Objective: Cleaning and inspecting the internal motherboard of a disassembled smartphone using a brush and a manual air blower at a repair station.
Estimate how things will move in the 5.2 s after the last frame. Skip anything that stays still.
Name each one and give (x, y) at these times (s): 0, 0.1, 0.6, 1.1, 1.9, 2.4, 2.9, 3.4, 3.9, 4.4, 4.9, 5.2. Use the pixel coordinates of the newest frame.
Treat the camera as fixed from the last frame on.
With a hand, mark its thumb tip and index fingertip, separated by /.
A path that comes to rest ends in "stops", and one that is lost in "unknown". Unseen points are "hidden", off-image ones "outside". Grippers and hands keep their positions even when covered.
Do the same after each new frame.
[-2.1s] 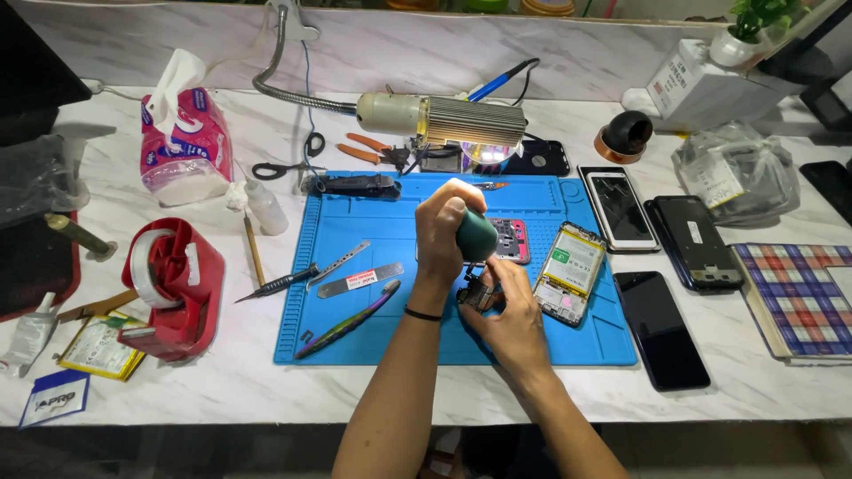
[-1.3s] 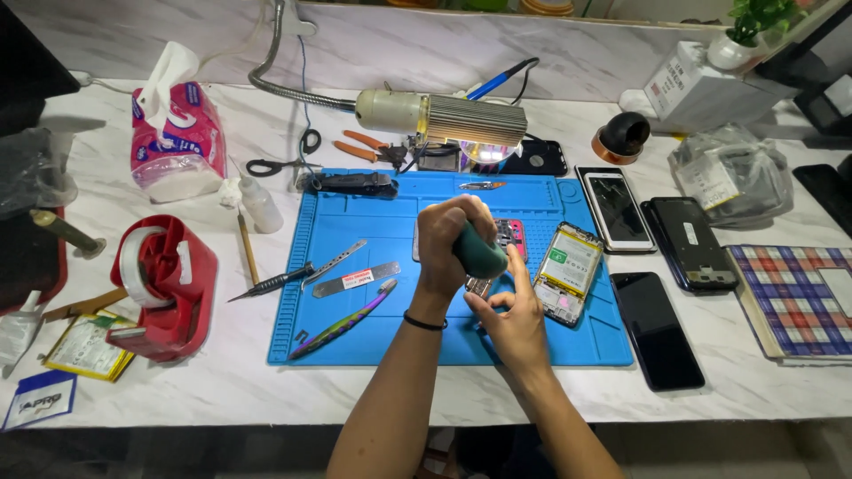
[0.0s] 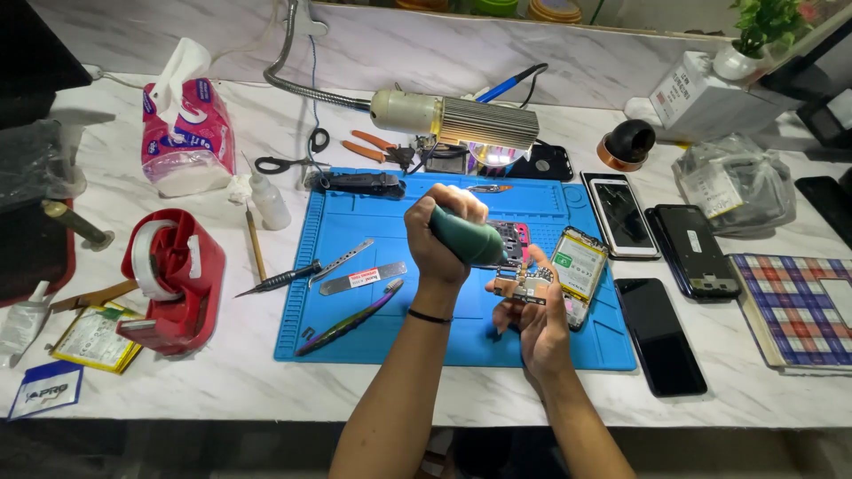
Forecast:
green rubber air blower: (467, 238) (464, 241) (463, 257) (387, 325) (262, 315) (246, 322) stops
small phone motherboard: (527, 286) (523, 287) (523, 286) (515, 288) (488, 292) (508, 288) (497, 304) (478, 304) (475, 297) (473, 298) (468, 297) (463, 296)
open phone chassis with yellow-edged battery: (576, 274) (576, 274) (576, 274) (576, 274) (576, 274) (576, 274) (576, 274) (576, 274) (576, 274) (573, 286) (573, 279) (605, 270)
left hand: (430, 199)/(457, 219) (426, 199)/(448, 226) (437, 215)/(463, 244) (358, 289)/(389, 306) (301, 321)/(298, 298) (509, 343)/(452, 263) (513, 344)/(471, 275) (505, 339)/(459, 276) (499, 328)/(451, 273) (499, 329)/(451, 274) (497, 329)/(448, 276) (493, 328)/(441, 277)
right hand: (564, 286)/(536, 248) (562, 286)/(532, 249) (557, 286)/(522, 253) (533, 297)/(516, 258) (478, 324)/(524, 253) (533, 303)/(528, 243) (525, 324)/(499, 258) (522, 339)/(499, 267) (608, 282)/(592, 249) (606, 278)/(551, 259) (597, 292)/(560, 246) (598, 288)/(588, 228)

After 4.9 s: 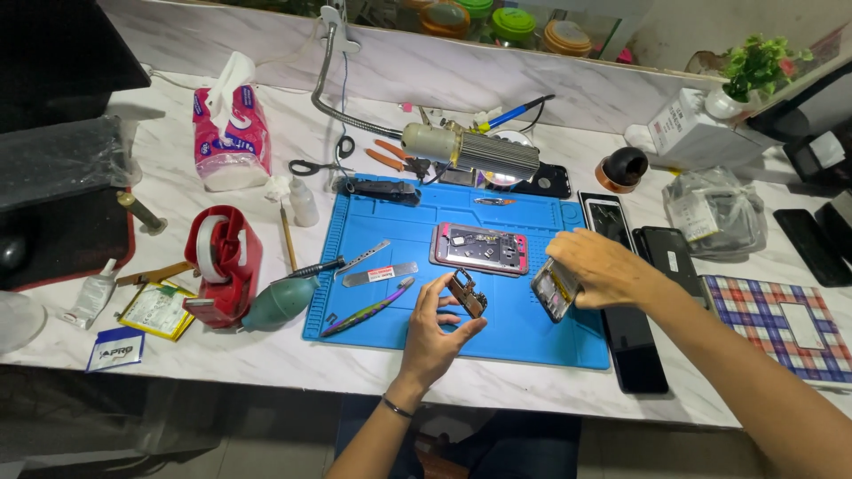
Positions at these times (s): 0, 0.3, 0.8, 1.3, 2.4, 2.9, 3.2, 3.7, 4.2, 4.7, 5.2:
small phone motherboard: (466, 293) (462, 292) (456, 293) (473, 303) (486, 304) (485, 307) (467, 291) (491, 284) (493, 287) stops
open phone chassis with yellow-edged battery: (558, 283) (580, 278) (521, 297) (508, 310) (510, 315) (511, 315) (507, 317) (502, 325) stops
left hand: (488, 321)/(451, 274) (485, 320)/(445, 275) (482, 319)/(441, 277) (494, 332)/(456, 283) (464, 306)/(465, 293) (465, 312)/(464, 302) (447, 301)/(447, 295) (469, 290)/(469, 286) (472, 295)/(471, 290) stops
right hand: (578, 296)/(549, 254) (574, 292)/(571, 242) (518, 298)/(521, 287) (497, 320)/(492, 295) (502, 311)/(495, 324) (505, 312)/(496, 326) (509, 321)/(517, 285) (503, 322)/(545, 264) (503, 326)/(539, 269) stops

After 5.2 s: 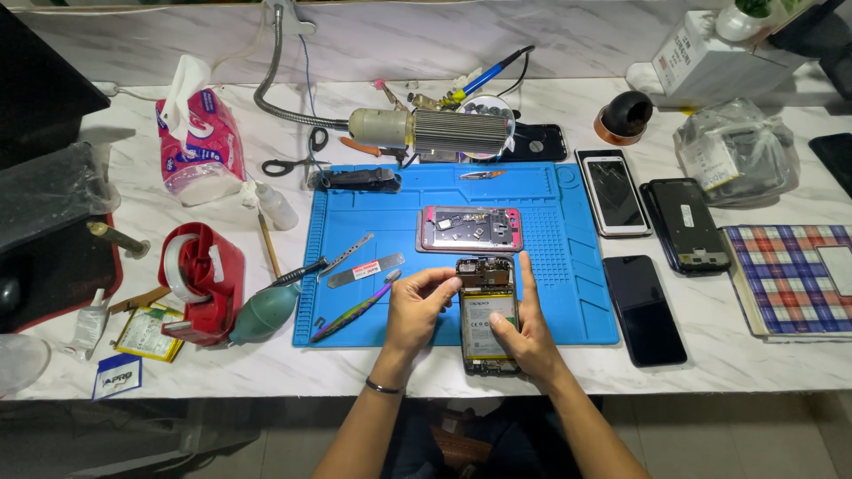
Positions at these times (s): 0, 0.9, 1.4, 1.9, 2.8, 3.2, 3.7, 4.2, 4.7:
left hand: (462, 281)/(461, 273) (460, 282)/(460, 271) (462, 281)/(460, 271) (465, 281)/(462, 271) (465, 284)/(460, 272) (464, 285)/(462, 277) (465, 285)/(464, 278) (464, 286)/(456, 270) (464, 286)/(462, 254)

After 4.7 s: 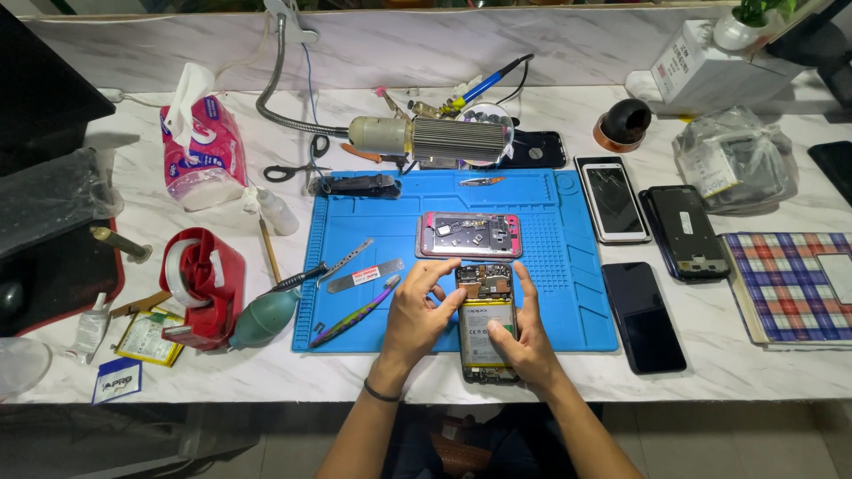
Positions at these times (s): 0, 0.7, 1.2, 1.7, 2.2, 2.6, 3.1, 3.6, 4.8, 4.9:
left hand: (463, 292)/(461, 260) (461, 294)/(458, 273) (459, 297)/(457, 274) (457, 300)/(458, 282) (460, 299)/(459, 282) (461, 287)/(462, 270) (466, 283)/(470, 264) (466, 285)/(470, 264) (466, 279)/(475, 277) (468, 283)/(474, 276)
right hand: (488, 328)/(517, 260) (488, 327)/(512, 261) (481, 330)/(501, 268) (474, 337)/(500, 259) (474, 340)/(491, 282) (476, 334)/(505, 283) (477, 332)/(512, 280) (477, 332)/(511, 287) stops

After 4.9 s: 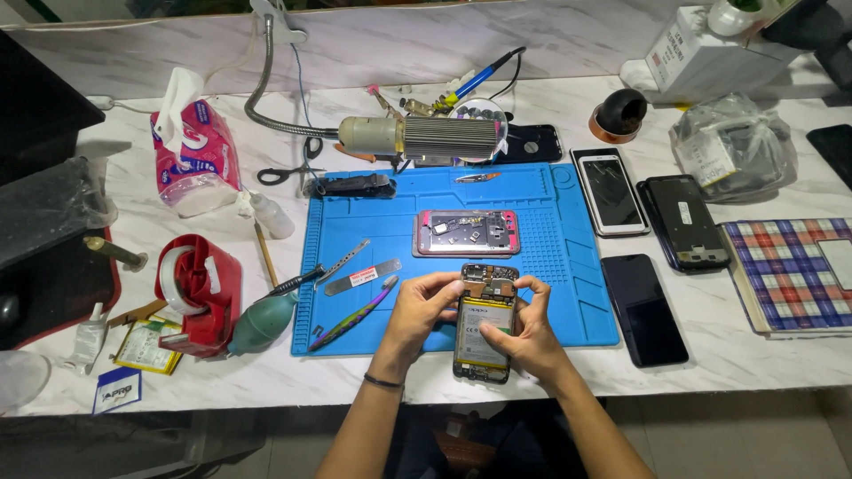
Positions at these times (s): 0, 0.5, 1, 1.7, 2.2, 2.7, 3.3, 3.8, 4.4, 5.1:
left hand: (466, 282)/(472, 275) (469, 284)/(474, 274) (468, 284)/(473, 279) (466, 291)/(470, 287) (471, 292)/(477, 288) (473, 288)/(478, 285) (476, 299)/(474, 269) (475, 295)/(474, 269) (470, 295)/(472, 261) (471, 292)/(473, 256)
right hand: (476, 331)/(507, 286) (477, 331)/(507, 286) (478, 333)/(506, 288) (495, 288)/(484, 288) (497, 291)/(480, 296) (503, 292)/(482, 283) (515, 293)/(489, 270) (516, 289)/(492, 262) (509, 294)/(485, 270) (508, 286)/(483, 277)

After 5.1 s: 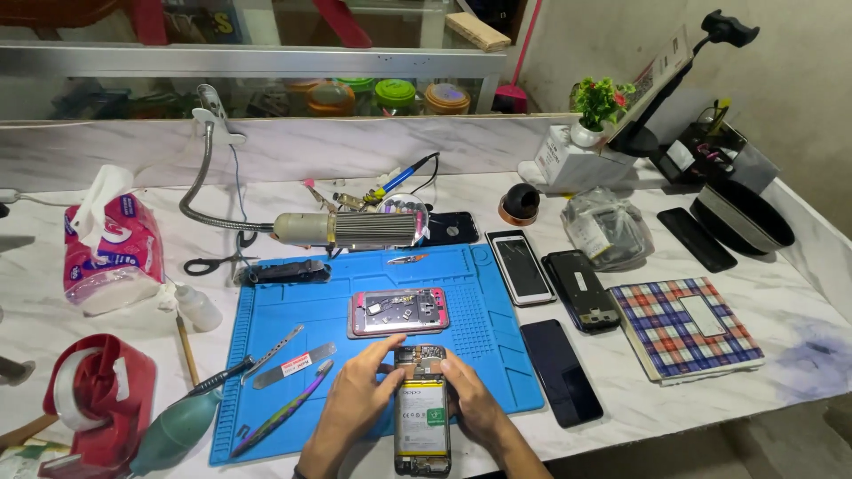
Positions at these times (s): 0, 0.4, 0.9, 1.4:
small phone motherboard: (421, 361) (436, 339) (429, 360) (430, 366)
open phone chassis with yellow-edged battery: (422, 411) (427, 374) (411, 378) (405, 381)
left hand: (404, 370)/(404, 333) (444, 415)/(394, 336) (406, 416)/(399, 335) (396, 419)/(390, 339)
right hand: (438, 360)/(414, 353) (452, 349)/(437, 336) (494, 376)/(506, 344) (611, 368)/(584, 371)

